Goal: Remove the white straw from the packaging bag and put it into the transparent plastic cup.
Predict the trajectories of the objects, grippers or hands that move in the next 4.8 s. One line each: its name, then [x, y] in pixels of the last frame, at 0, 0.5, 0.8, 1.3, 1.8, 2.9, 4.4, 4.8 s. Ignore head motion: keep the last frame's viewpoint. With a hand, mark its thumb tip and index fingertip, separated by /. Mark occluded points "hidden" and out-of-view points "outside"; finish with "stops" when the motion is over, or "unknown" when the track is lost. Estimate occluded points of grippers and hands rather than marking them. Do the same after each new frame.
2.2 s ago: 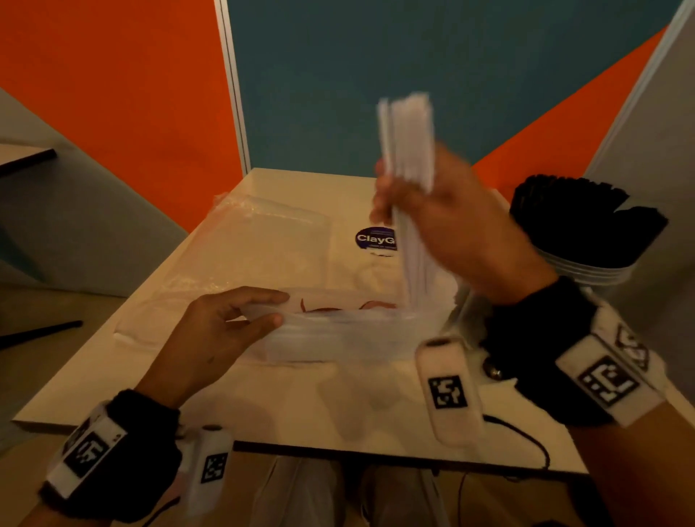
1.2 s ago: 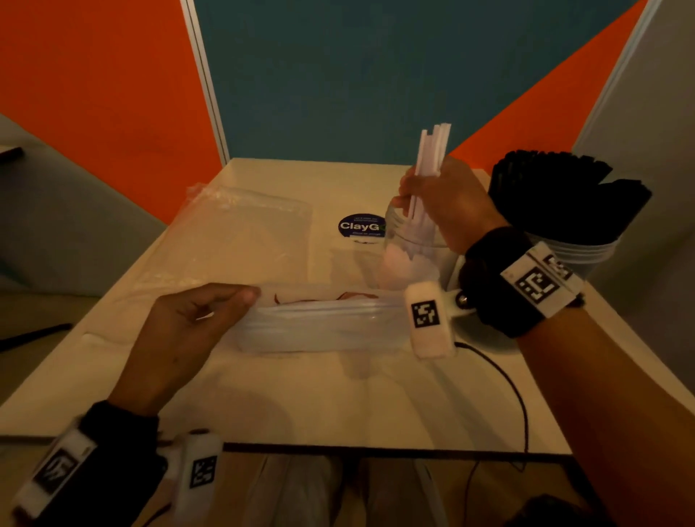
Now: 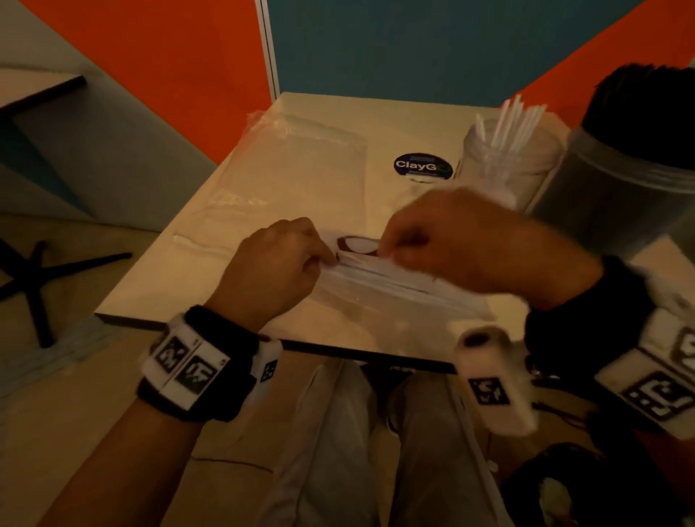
plastic straw bag with red logo: [386, 283] [400, 263] [402, 260] [402, 261] [385, 263] [391, 282] [402, 284] [402, 284]
bunch of white straws: hidden hidden hidden hidden [391, 262] [454, 157] [524, 96] [497, 138]
left hand: [316, 257]/[336, 260] [302, 277]/[358, 255] [318, 261]/[364, 236] [303, 270]/[348, 233] [301, 272]/[340, 232] [340, 279]/[345, 283] [498, 162]/[486, 140] [495, 163]/[487, 142]
right hand: [390, 245]/[377, 253] [347, 290]/[329, 267] [349, 273]/[342, 243] [352, 297]/[345, 283] [366, 273]/[358, 272] [433, 134]/[429, 142] [519, 59]/[515, 62] [487, 117]/[501, 112]

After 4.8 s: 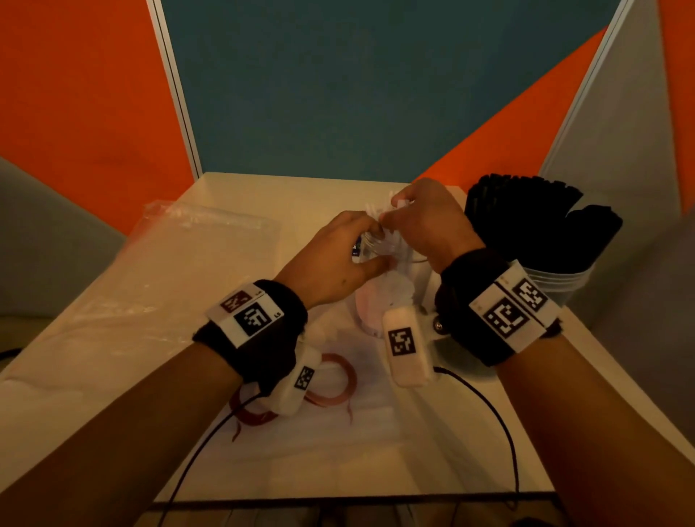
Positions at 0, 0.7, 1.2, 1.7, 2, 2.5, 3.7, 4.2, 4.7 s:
plastic straw bag with red logo: [313, 404] [313, 404] [298, 399] [315, 372] [313, 369] [307, 374] [310, 391] [314, 396] [314, 396]
bunch of white straws: hidden hidden hidden hidden hidden [288, 380] [313, 301] [326, 256] [413, 163]
left hand: [393, 259]/[385, 237] [339, 285]/[345, 270] [258, 450]/[287, 384] [263, 363]/[266, 370] [260, 352]/[283, 350] [243, 455]/[281, 350] [238, 434]/[266, 367] [345, 339]/[337, 262] [380, 270]/[373, 229]
right hand: [382, 215]/[392, 211] [348, 213]/[344, 187] [272, 485]/[253, 459] [264, 429]/[240, 383] [254, 415]/[251, 388] [273, 395]/[250, 368] [272, 274]/[259, 275] [311, 186]/[308, 216] [401, 63]/[408, 135]

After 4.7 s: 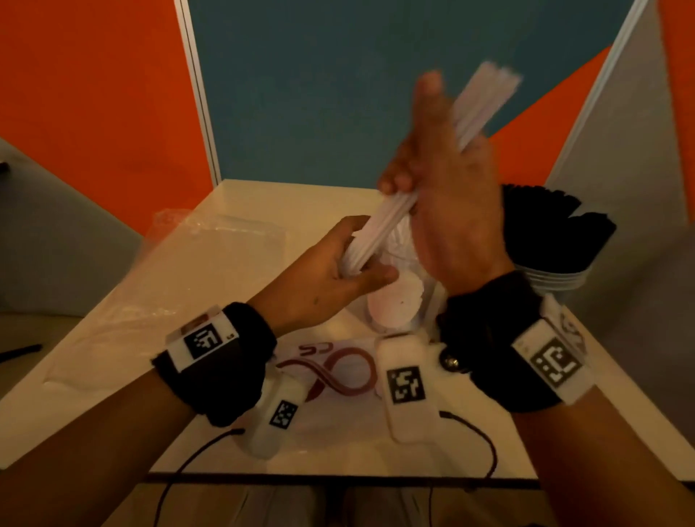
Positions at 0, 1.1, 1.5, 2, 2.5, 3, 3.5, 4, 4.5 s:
plastic straw bag with red logo: [337, 386] [331, 390] [334, 387] [339, 378] [290, 386] [321, 361] [318, 364] [320, 363] [305, 376]
left hand: [395, 267]/[388, 231] [287, 466]/[336, 350] [293, 424]/[339, 353] [302, 375]/[340, 355] [298, 337]/[327, 335] [280, 337]/[310, 322] [266, 421]/[298, 330] [263, 410]/[298, 332] [266, 404]/[295, 340]
right hand: [418, 89]/[423, 148] [405, 166]/[410, 148] [378, 199]/[382, 212] [370, 210]/[385, 192] [297, 381]/[280, 381] [274, 384]/[253, 361] [271, 384]/[251, 359] [282, 385]/[264, 358] [290, 378]/[276, 359]

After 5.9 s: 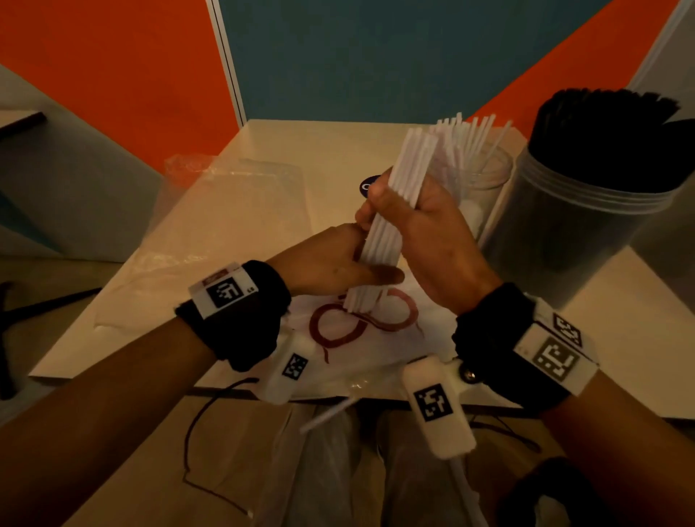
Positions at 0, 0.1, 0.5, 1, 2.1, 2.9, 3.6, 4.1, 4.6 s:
bunch of white straws: [391, 221] [389, 217] [404, 213] [457, 139] [490, 159] [448, 183] [462, 135] [520, 80] [458, 164]
single white straw: [331, 413] [331, 413] [331, 413] [331, 413] [419, 458] [422, 177] [475, 76] [534, 32] hidden
left hand: [406, 273]/[400, 261] [403, 262]/[399, 268] [411, 252]/[413, 264] [428, 277]/[388, 239] [445, 372]/[458, 367] [402, 243]/[398, 243] [454, 217]/[446, 172] [455, 196]/[455, 105] [450, 194]/[448, 124]
right hand: [375, 188]/[372, 190] [371, 177]/[373, 177] [387, 151]/[391, 178] [446, 65]/[444, 109] [506, 76]/[507, 112] [425, 124]/[426, 146] [449, 69]/[448, 97] [511, 17]/[523, 9] [441, 94]/[473, 88]

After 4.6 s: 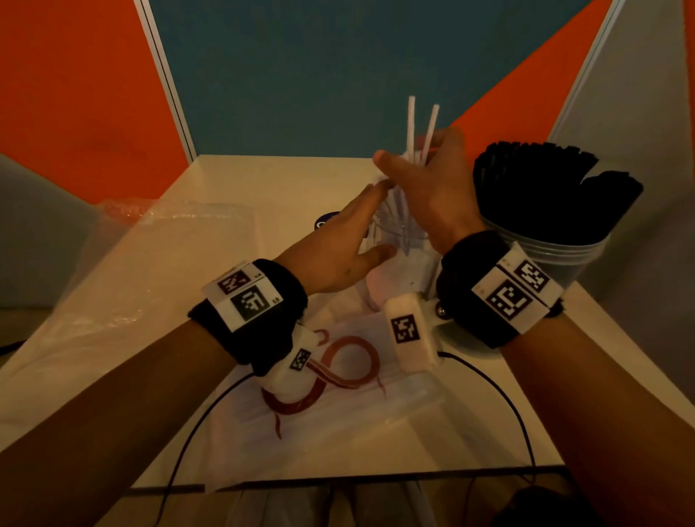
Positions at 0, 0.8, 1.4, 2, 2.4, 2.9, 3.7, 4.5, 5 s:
plastic straw bag with red logo: [326, 389] [326, 389] [298, 415] [308, 359] [312, 358] [318, 357] [331, 386] [326, 397] [326, 397]
bunch of white straws: hidden hidden hidden hidden [308, 370] [324, 362] [333, 253] [369, 228] [430, 169]
left hand: [398, 244]/[392, 173] [370, 277]/[365, 198] [294, 416]/[301, 416] [268, 342]/[267, 349] [268, 343]/[267, 352] [260, 360]/[263, 359] [278, 412]/[285, 383] [371, 338]/[369, 254] [410, 258]/[408, 253]
right hand: [381, 146]/[412, 139] [374, 123]/[369, 136] [291, 418]/[272, 419] [262, 401]/[239, 359] [264, 385]/[241, 353] [276, 377]/[266, 363] [298, 203]/[289, 217] [335, 138]/[339, 187] [391, 87]/[410, 155]

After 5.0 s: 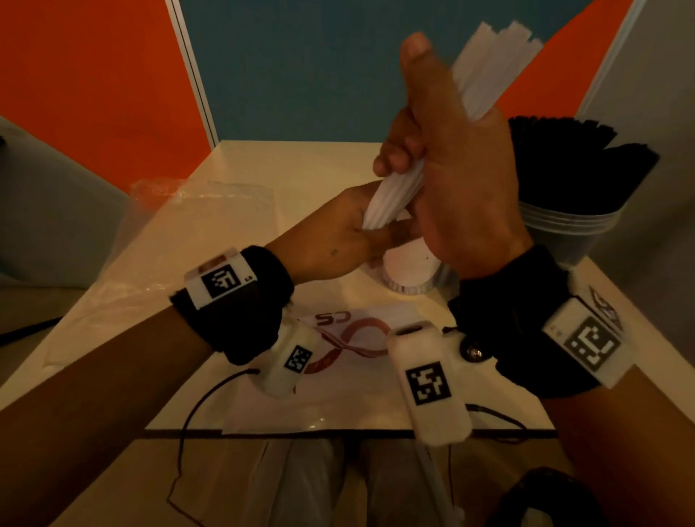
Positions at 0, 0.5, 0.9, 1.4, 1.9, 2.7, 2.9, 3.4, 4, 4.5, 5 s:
plastic straw bag with red logo: [342, 364] [342, 364] [342, 364] [342, 364] [342, 364] [302, 385] [318, 349] [356, 330] [353, 330] [344, 346] [363, 364]
bunch of white straws: [445, 136] [536, 36] [442, 153] hidden hidden hidden hidden hidden hidden hidden hidden
bunch of white straws: hidden hidden hidden hidden hidden hidden hidden [346, 343] [373, 325] [385, 326] [419, 225]
left hand: [425, 225]/[423, 220] [406, 224]/[411, 184] [412, 228]/[411, 179] [414, 229]/[411, 180] [411, 241]/[407, 166] [320, 355]/[333, 353] [316, 310]/[333, 318] [326, 298]/[352, 300] [316, 301]/[345, 288] [296, 320]/[344, 288] [327, 397]/[346, 354]
right hand: [410, 56]/[427, 119] outside [419, 80]/[423, 116] [412, 90]/[457, 5] [378, 139]/[391, 146] [304, 374]/[279, 378] [315, 355]/[289, 346] [301, 352]/[290, 337] [319, 334]/[295, 301] [318, 344]/[307, 320] [398, 139]/[386, 188]

